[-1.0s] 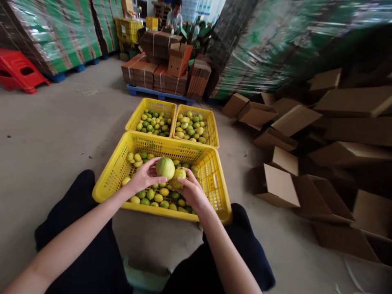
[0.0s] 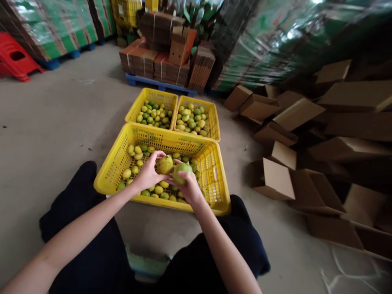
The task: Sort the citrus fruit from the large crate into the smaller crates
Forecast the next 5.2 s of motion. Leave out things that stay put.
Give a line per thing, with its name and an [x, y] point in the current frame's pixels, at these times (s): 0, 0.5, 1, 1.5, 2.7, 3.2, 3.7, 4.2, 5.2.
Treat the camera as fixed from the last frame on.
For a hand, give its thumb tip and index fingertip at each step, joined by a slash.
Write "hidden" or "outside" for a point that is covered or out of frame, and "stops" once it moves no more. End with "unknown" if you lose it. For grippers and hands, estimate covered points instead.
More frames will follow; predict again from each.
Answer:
yellow citrus fruit: [165, 165] [170, 167] [169, 164] [150, 159] [163, 161] [162, 159] [167, 161] [157, 170] [159, 169]
left hand: [173, 176]/[168, 156] [171, 181]/[175, 158] [170, 165]/[172, 160] [147, 150]/[155, 150] [159, 155]/[168, 152] [159, 149]/[168, 156] [169, 172]/[170, 152] [161, 158]/[170, 158] [160, 158]/[165, 151]
right hand: [179, 172]/[178, 160] [185, 171]/[188, 161] [192, 158]/[186, 156] [186, 160]/[180, 165] [186, 163]/[180, 165] [187, 161]/[181, 164] [178, 173]/[190, 159] [191, 164]/[180, 161] [184, 167]/[184, 166]

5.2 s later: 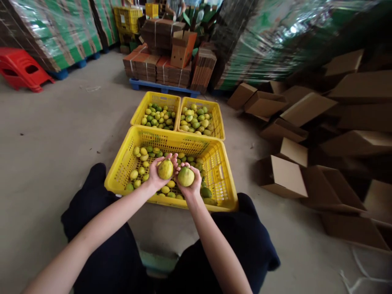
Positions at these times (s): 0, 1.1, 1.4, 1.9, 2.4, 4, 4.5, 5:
round green citrus fruit: [186, 176] [180, 175] [191, 168] [194, 167] [195, 176] [199, 175] [157, 213] [203, 128]
yellow citrus fruit: [165, 169] [163, 160] [165, 157] [169, 162] [161, 164] [166, 121] hidden hidden
left hand: [165, 158]/[170, 151] [158, 152]/[171, 155] [168, 152]/[167, 150] [169, 161]/[168, 151] [161, 155]/[168, 147] [157, 120]/[159, 121] unknown
right hand: [189, 167]/[188, 165] [182, 168]/[180, 167] [183, 173]/[193, 161] [192, 169]/[199, 159] [203, 166]/[195, 165] [204, 168]/[200, 166] [154, 207]/[153, 201] [205, 139]/[199, 141]

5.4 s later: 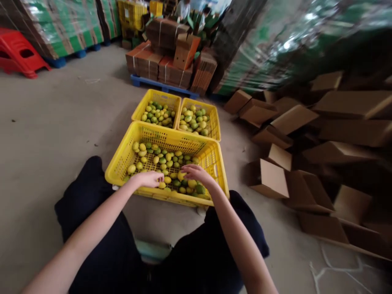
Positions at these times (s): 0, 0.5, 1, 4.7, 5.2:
left hand: [156, 184]/[162, 184] [145, 181]/[143, 179] [158, 189]/[159, 183] [152, 142]/[162, 143] [151, 139]/[160, 145]
right hand: [183, 170]/[182, 169] [206, 193]/[208, 190] [201, 192]/[200, 185] unknown

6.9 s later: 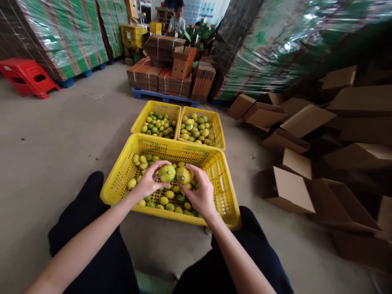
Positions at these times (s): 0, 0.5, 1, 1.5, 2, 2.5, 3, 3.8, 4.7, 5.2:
light green citrus fruit: [167, 173] [167, 173] [169, 169] [156, 178] [160, 172] [176, 176] [188, 173] [183, 175] [190, 176] [192, 180]
large oval yellow citrus fruit: [184, 176] [184, 177] [189, 173] [188, 186] [183, 182] [178, 183] [172, 183] [166, 172] [154, 170] [152, 172]
left hand: [172, 185]/[170, 166] [168, 176]/[171, 168] [162, 170]/[168, 159] [157, 159]/[161, 173] [155, 163]/[163, 162] [166, 170]/[173, 165] [179, 197]/[176, 174] [168, 183]/[165, 161] [154, 161]/[167, 162] [153, 161]/[162, 163]
right hand: [180, 180]/[184, 167] [184, 173]/[183, 173] [193, 171]/[188, 170] [189, 167]/[183, 174] [182, 171]/[180, 167] [175, 175]/[175, 171] [193, 170]/[180, 173] [176, 182]/[185, 167] [196, 169]/[190, 170] [196, 168]/[188, 170]

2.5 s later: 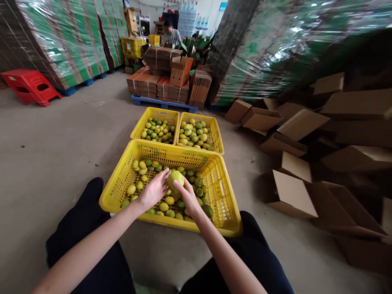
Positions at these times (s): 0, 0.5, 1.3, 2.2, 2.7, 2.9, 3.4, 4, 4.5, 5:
light green citrus fruit: [176, 180] [187, 178] [183, 180] [189, 181] [192, 185] [191, 184] [187, 187] [184, 188] [178, 183] [173, 179]
large oval yellow citrus fruit: [177, 187] [172, 188] [165, 177] [154, 175] [152, 177] [152, 178] [154, 181] [159, 189] [161, 197] [169, 192]
left hand: [166, 175]/[172, 170] [179, 202]/[176, 178] [167, 188]/[164, 165] [153, 166]/[166, 167] [153, 166]/[161, 168] [153, 167]/[162, 171] [154, 170]/[163, 174] [161, 178]/[168, 180] [162, 183]/[165, 180] unknown
right hand: [175, 180]/[174, 175] [192, 174]/[180, 177] [176, 187]/[184, 172] [195, 173]/[189, 175] [195, 173]/[187, 175] [197, 171]/[186, 175] [191, 178]/[183, 176] [186, 178]/[182, 177] [149, 201]/[160, 180] [167, 185]/[167, 180]

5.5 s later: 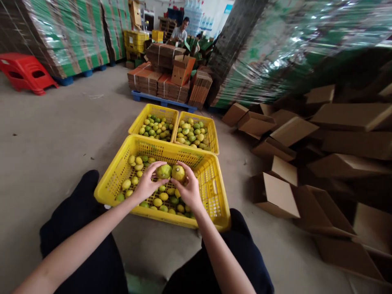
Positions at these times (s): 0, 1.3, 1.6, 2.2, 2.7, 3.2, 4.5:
light green citrus fruit: [164, 171] [167, 192] [170, 196] [165, 174] [165, 174] [160, 177] [164, 177]
large oval yellow citrus fruit: [178, 173] [174, 178] [184, 178] [182, 179] [181, 179] [174, 183] [175, 185]
left hand: [165, 177]/[162, 163] [164, 178]/[166, 178] [166, 184]/[172, 186] [170, 182]/[167, 166] [167, 185]/[165, 166] [166, 180]/[162, 169] [165, 173]/[165, 177]
right hand: [173, 178]/[180, 165] [176, 174]/[177, 177] [186, 174]/[187, 177] [176, 180]/[181, 173] [174, 183]/[181, 171] [168, 184]/[174, 179] [177, 176]/[173, 181]

